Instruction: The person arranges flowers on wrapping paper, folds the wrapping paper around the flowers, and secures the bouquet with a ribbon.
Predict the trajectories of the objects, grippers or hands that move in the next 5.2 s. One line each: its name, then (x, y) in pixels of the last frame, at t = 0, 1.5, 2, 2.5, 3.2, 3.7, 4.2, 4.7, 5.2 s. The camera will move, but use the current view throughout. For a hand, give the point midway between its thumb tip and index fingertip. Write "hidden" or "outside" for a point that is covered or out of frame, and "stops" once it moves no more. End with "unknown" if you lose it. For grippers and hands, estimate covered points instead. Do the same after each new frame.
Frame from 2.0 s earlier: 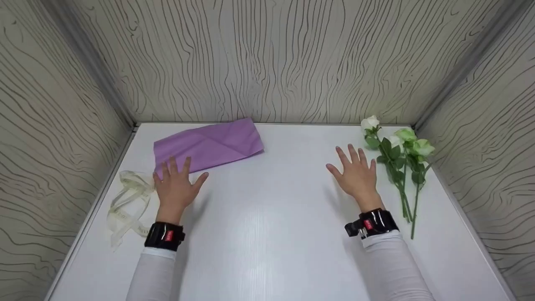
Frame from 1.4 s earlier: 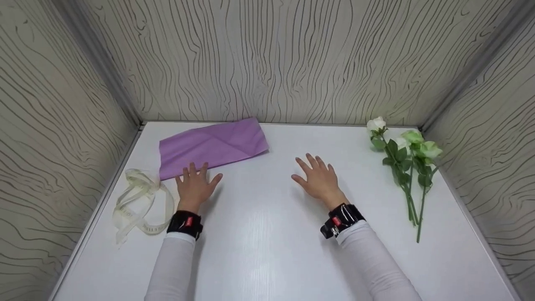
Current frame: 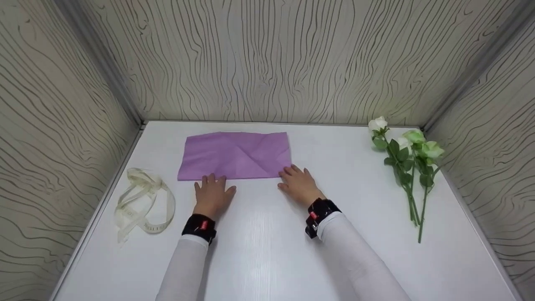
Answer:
purple and pink wrapping paper: (237, 156) (268, 186) (267, 186) (267, 186) (266, 186) (265, 183) (257, 172) (247, 174) (247, 176)
left hand: (236, 189) (231, 210) (230, 210) (229, 210) (232, 209) (236, 203) (266, 189) (275, 181) (274, 187)
right hand: (286, 185) (312, 220) (318, 198) (318, 198) (318, 192) (318, 184) (310, 188) (294, 200) (287, 208)

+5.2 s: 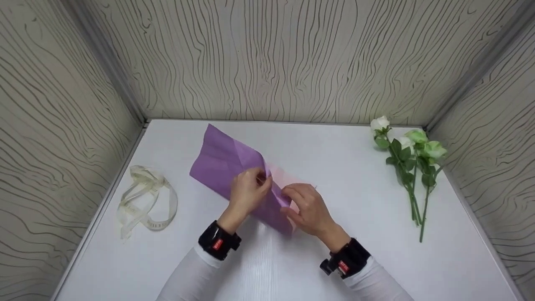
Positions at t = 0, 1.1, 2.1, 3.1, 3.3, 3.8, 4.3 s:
purple and pink wrapping paper: (249, 174) (264, 171) (266, 179) (282, 184) stops
left hand: (276, 185) (242, 197) (256, 217) (252, 209) stops
right hand: (288, 206) (316, 202) (297, 211) (324, 206) (325, 206) (329, 203) unknown

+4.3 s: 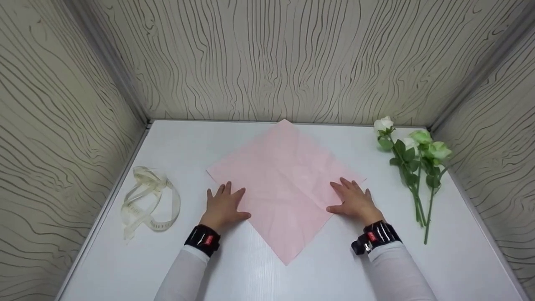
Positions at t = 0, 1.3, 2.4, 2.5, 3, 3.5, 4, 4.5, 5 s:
white rose with spreading leaves: (402, 164) (402, 164) (402, 163) (402, 163) (393, 158) (389, 158) (389, 157) (380, 135) (338, 131)
white rose with shorter stem: (411, 177) (411, 177) (408, 176) (408, 176) (401, 170) (392, 176) stops

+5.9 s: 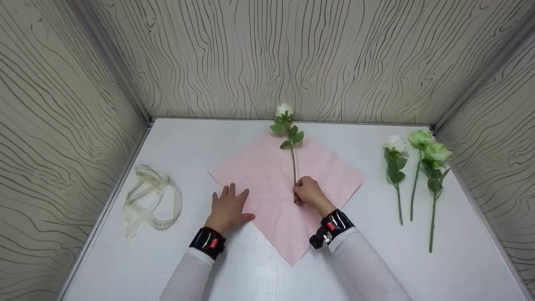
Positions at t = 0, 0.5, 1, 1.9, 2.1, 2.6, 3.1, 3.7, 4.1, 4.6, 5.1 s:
white rose with shorter stem: (395, 176) (395, 176) (395, 176) (395, 176) (396, 178) (394, 182) (389, 178) (361, 140) (331, 133) (303, 148) (296, 156)
right hand: (302, 196) (297, 198) (303, 193) (389, 195) (395, 203) (403, 221) (397, 221) (362, 184) (336, 178) (313, 186) (305, 191)

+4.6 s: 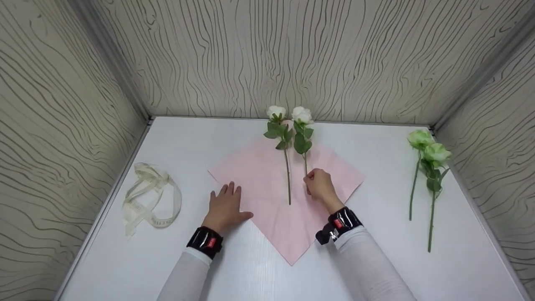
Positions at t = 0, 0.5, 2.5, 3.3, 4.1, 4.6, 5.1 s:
white rose with shorter stem: (303, 147) (296, 155) stops
green flower with leafy stem: (434, 191) (434, 191) (433, 190) (434, 189) (378, 154) (323, 144) (296, 140)
right hand: (312, 185) (305, 191) (430, 213) (436, 218) (380, 182) (328, 174) (306, 167)

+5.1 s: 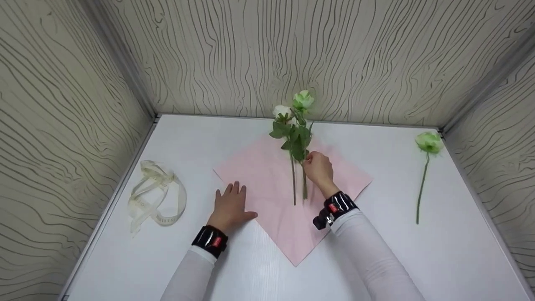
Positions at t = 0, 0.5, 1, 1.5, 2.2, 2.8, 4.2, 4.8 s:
green flower with leafy stem: (303, 140) (298, 144) (298, 147) (295, 151) stops
green flower with bare stem: (424, 176) (424, 176) (424, 176) (424, 176) (424, 176) (424, 176) hidden (373, 142)
right hand: (312, 167) (307, 168) (306, 177) (305, 182) (357, 168) (408, 188) unknown

